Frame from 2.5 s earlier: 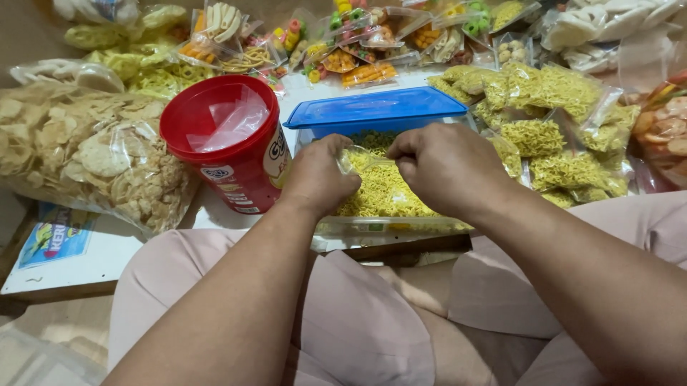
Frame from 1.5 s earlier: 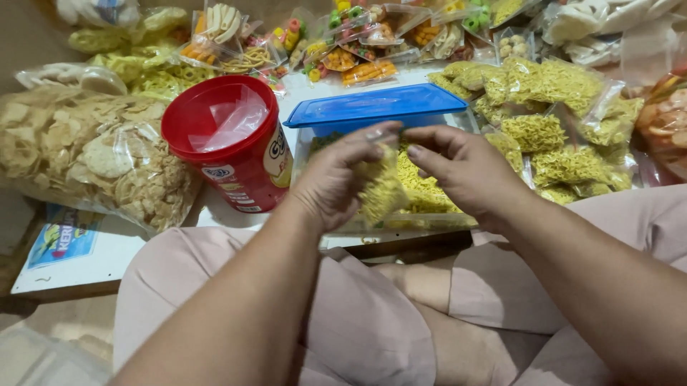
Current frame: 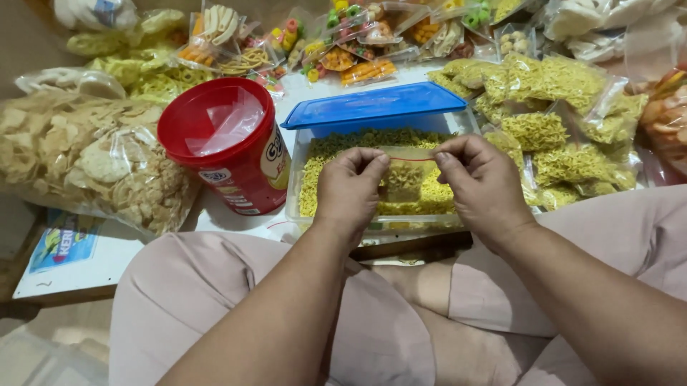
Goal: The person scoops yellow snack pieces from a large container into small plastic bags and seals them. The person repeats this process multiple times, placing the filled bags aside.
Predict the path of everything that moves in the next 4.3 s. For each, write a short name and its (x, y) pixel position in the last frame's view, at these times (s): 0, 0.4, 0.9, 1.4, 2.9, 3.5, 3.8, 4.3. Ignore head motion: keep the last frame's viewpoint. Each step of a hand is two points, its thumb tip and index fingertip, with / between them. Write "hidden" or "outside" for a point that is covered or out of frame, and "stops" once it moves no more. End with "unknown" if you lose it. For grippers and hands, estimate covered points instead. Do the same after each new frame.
small zip bag of yellow snacks: (408, 177) (414, 184) (410, 189) (414, 193) (409, 189) (404, 157) (402, 168) (402, 171)
left hand: (385, 158)/(388, 156) (408, 168)/(394, 154) (400, 173)/(403, 169) (408, 178)/(410, 172) (401, 172)/(402, 168) (407, 156)/(396, 173) (410, 153)/(398, 172) (403, 160)/(391, 181)
right hand: (441, 154)/(432, 150) (433, 158)/(428, 153) (420, 167)/(418, 160) (416, 171)/(413, 165) (421, 162)/(416, 161) (404, 171)/(412, 172) (417, 161)/(418, 175) (405, 160)/(414, 177)

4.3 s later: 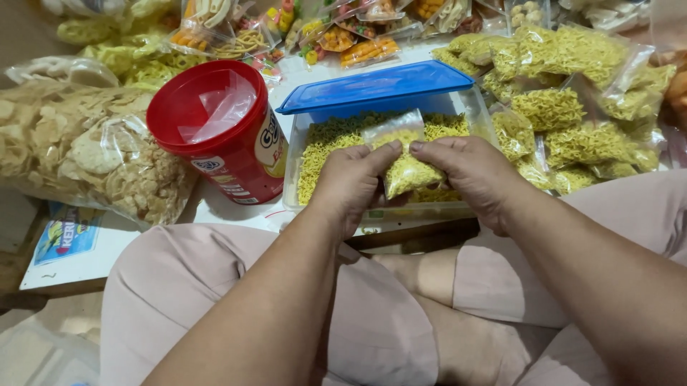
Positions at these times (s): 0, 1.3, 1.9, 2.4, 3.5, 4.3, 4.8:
small zip bag of yellow snacks: (404, 155) (401, 151) (391, 143) (573, 27) (600, 53) stops
left hand: (405, 143)/(393, 166) (396, 148)/(393, 164) (398, 141)/(389, 158) (368, 139)/(368, 151) (240, 106)/(194, 133) (220, 83)/(223, 98) (233, 147)/(222, 137)
right hand: (407, 143)/(417, 161) (410, 151)/(421, 166) (412, 142)/(417, 165) (618, 24)/(567, 40) (419, 185)/(422, 181) (419, 189)/(423, 186) (420, 188)/(422, 186)

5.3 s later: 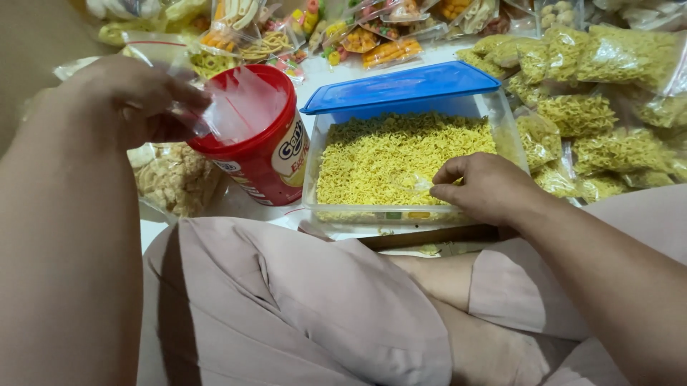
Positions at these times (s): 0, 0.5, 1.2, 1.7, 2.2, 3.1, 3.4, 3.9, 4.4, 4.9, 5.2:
small clear zip bag: hidden hidden (298, 219) (298, 219) (298, 219) (298, 219) (298, 219) (296, 220) (309, 155) (370, 152) (381, 171)
empty clear zip bag: (223, 113) (206, 57) (321, 180) (327, 180) (217, 81) (222, 100) hidden hidden hidden hidden hidden
empty clear zip bag: hidden hidden (337, 161) (337, 161) (337, 161) (276, 89) (249, 98) (249, 98) (249, 98) hidden hidden
left hand: (209, 101)/(203, 101) (165, 54)/(157, 38) (184, 49)/(173, 37) (320, 179)/(290, 171) (212, 81)/(159, 49) (278, 120)/(277, 117) (248, 104)/(219, 118) (301, 212)/(294, 209) (291, 138)/(281, 126) (366, 141)/(366, 139) (391, 151)/(388, 153)

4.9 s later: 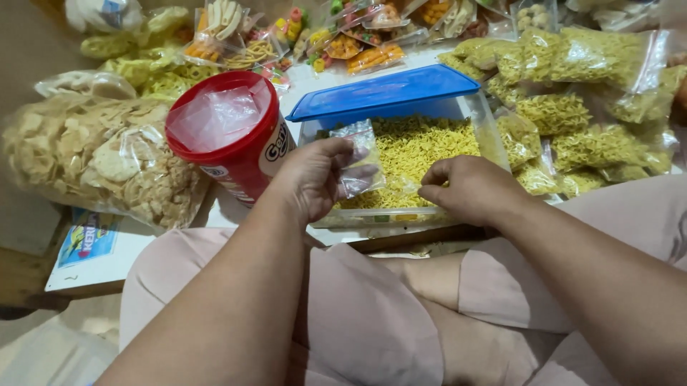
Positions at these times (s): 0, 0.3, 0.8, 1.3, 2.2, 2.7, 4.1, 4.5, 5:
clear plastic spoon: (413, 188) (413, 188) hidden hidden (421, 188) (421, 173) (394, 153) (389, 146) (398, 124)
small clear zip bag: (356, 159) (368, 177) (391, 168) (393, 167) (355, 163) (357, 176) (362, 163) (361, 158) (358, 144)
left hand: (353, 147)/(354, 145) (379, 156)/(376, 158) (397, 165)/(384, 167) (401, 182)/(394, 155) (373, 179)/(347, 150) (371, 201)/(353, 170) (373, 182)/(361, 153) (378, 167)/(357, 141) (372, 151)/(356, 124)
right hand: (422, 192)/(426, 191) (421, 191)/(424, 188) (408, 173)/(392, 154) (406, 170)/(400, 172) (435, 192)/(438, 192) (453, 175)/(444, 169) (423, 146)/(411, 146) (419, 138)/(402, 143) (436, 122)/(421, 119)

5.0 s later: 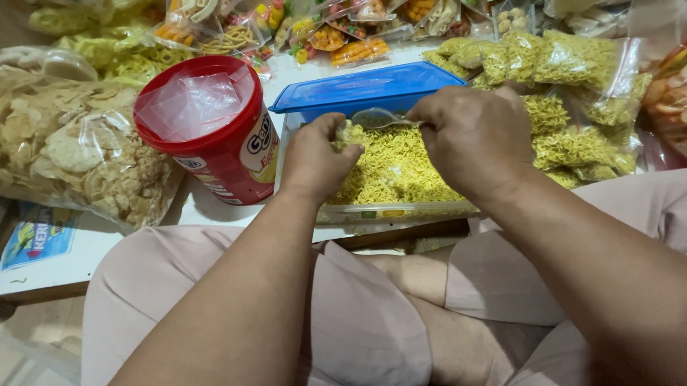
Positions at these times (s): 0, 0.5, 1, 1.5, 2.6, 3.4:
clear plastic spoon: (386, 119) (398, 174) (395, 141) (381, 148) (407, 129) hidden
small clear zip bag: (348, 137) (331, 142) (337, 146) (355, 156) (341, 127) (403, 150)
left hand: (358, 146)/(341, 118) (365, 131)/(335, 112) (338, 157)/(329, 135) (368, 177)/(356, 146) (363, 131)/(331, 81) (400, 162)/(397, 145)
right hand: (423, 119)/(409, 114) (412, 187)/(401, 185) (428, 149)/(419, 141) (407, 131)/(390, 139) (441, 144)/(433, 136) (422, 138)/(415, 136)

